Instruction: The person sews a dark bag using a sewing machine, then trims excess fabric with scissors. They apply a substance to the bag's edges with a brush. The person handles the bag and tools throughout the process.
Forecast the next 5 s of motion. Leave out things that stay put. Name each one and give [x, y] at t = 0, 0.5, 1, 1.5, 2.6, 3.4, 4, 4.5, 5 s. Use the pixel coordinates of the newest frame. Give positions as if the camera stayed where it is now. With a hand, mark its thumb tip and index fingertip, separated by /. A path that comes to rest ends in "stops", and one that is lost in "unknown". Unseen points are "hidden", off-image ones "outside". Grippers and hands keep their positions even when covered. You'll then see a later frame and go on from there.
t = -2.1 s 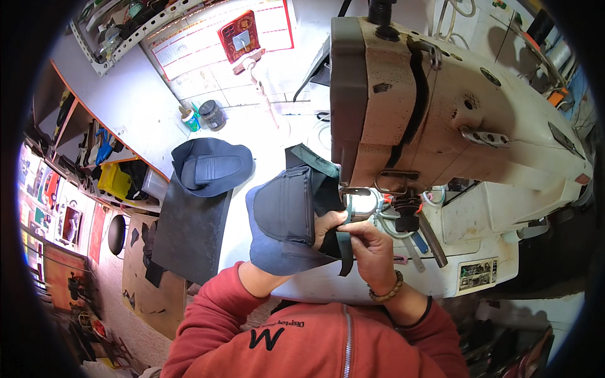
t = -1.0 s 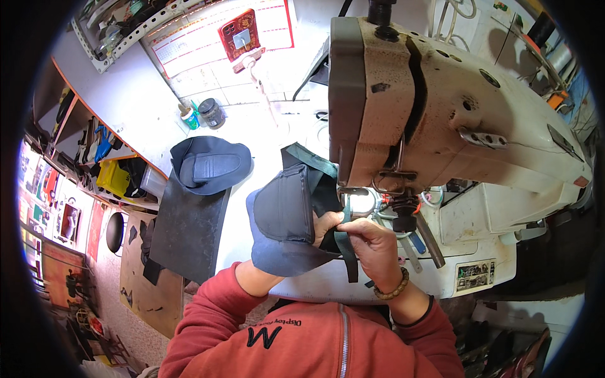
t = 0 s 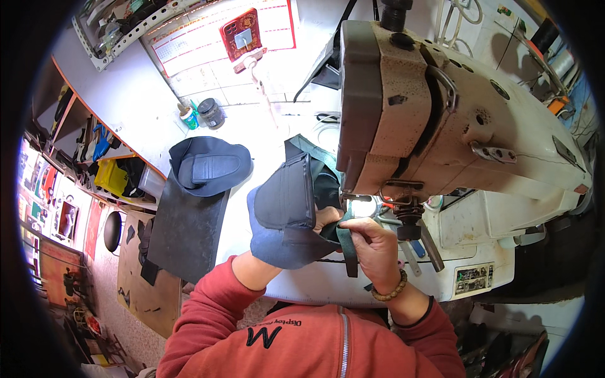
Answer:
dark fabric piece with green binding: [289, 206] [289, 199] [289, 205] [287, 204] [287, 208] [288, 206] [281, 224] [287, 233] [291, 238]
left hand: [333, 224]/[331, 211] [333, 214]/[329, 201] [341, 214]/[332, 200] [341, 214]/[335, 197] [345, 225]/[338, 214] [343, 228]/[345, 216] [323, 247]/[321, 228] [321, 247]/[331, 222] [330, 250]/[337, 221]

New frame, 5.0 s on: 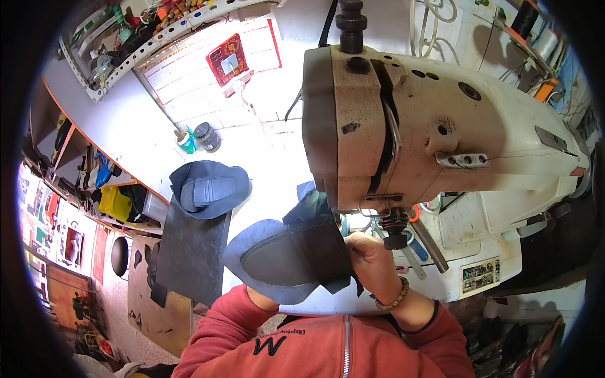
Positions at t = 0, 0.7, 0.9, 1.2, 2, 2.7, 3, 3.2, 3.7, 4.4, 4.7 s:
left hand: [330, 262]/[334, 234] [327, 255]/[334, 229] [327, 255]/[332, 229] [326, 254]/[332, 227] [328, 251]/[334, 223] [329, 252]/[335, 223] [328, 252]/[334, 223] [325, 254]/[331, 225] [323, 257]/[331, 229] [327, 259]/[332, 226] [321, 256]/[325, 227]

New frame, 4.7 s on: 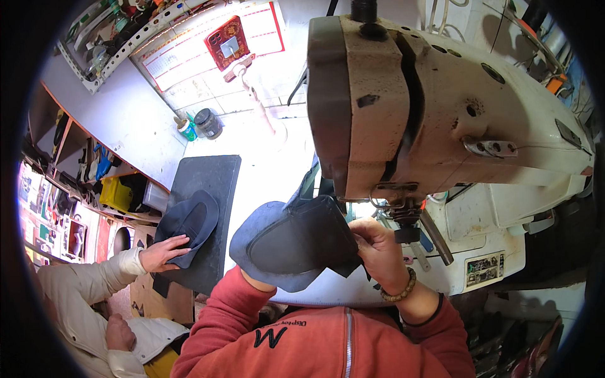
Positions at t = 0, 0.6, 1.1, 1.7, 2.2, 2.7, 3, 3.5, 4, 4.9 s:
dark fabric piece with green binding: [298, 238] [297, 244] [291, 245] [295, 245] [297, 243] [298, 241] [297, 239] [297, 236] [296, 235] [322, 231]
left hand: [325, 246]/[329, 216] [326, 253]/[336, 230] [324, 249]/[337, 225] [331, 256]/[345, 229] [326, 258]/[337, 230] [326, 260]/[337, 230] [330, 257]/[342, 227] [328, 252]/[338, 216] [327, 248]/[338, 214] [268, 235]/[269, 231]

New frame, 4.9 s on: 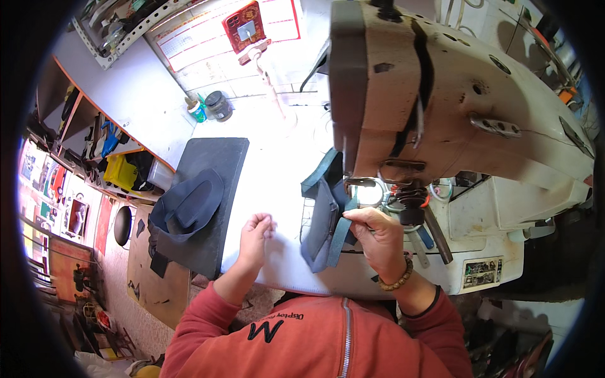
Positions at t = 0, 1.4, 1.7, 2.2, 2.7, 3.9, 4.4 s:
dark fabric piece with green binding: [325, 215] [341, 227] [339, 220] [339, 221] [339, 220] [331, 206] [336, 223]
left hand: [270, 218]/[272, 215] [349, 201]/[348, 189] [347, 202]/[346, 180] [346, 203]/[350, 178] [347, 201]/[348, 170] [343, 206]/[343, 200] [348, 207]/[353, 199]

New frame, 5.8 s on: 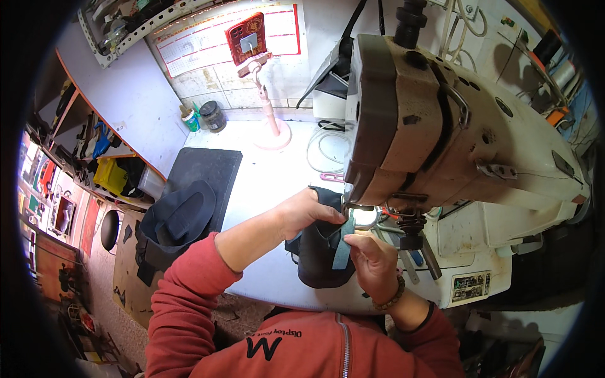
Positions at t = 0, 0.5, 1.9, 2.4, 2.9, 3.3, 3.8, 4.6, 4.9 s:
dark fabric piece with green binding: [323, 242] [323, 241] [322, 234] [321, 236] [312, 238] [313, 235] [320, 221] [294, 198] [295, 193]
left hand: [341, 217]/[347, 210] [339, 213]/[343, 205] [338, 199]/[346, 194] [337, 215]/[344, 205] [342, 220]/[350, 209] [339, 217]/[352, 206] [312, 228]/[305, 223] [334, 224]/[343, 221] [339, 224]/[345, 219]

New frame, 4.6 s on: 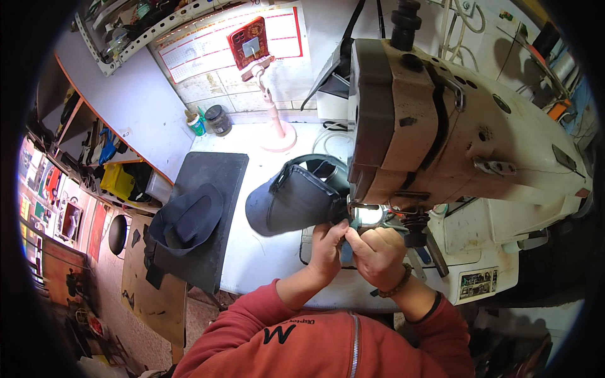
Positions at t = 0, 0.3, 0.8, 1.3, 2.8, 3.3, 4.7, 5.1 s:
dark fabric piece with green binding: [301, 198] [302, 194] [303, 192] [303, 192] [303, 207] [301, 205] [285, 235] [284, 239]
pink thread snips: hidden hidden hidden hidden [390, 266] [390, 266] [382, 262] [349, 259]
left hand: [340, 224]/[350, 221] [345, 223]/[351, 219] [346, 221]/[354, 214] [344, 217]/[353, 219] [342, 204]/[354, 209] [343, 213]/[349, 219] [306, 249]/[311, 244] [313, 259]/[314, 253]
right hand: [358, 243]/[348, 230] [356, 246]/[348, 229] [359, 242]/[349, 229] [359, 240]/[349, 228] [518, 241]/[532, 232] [506, 242]/[525, 235] [394, 265]/[391, 255] [345, 265]/[350, 256]

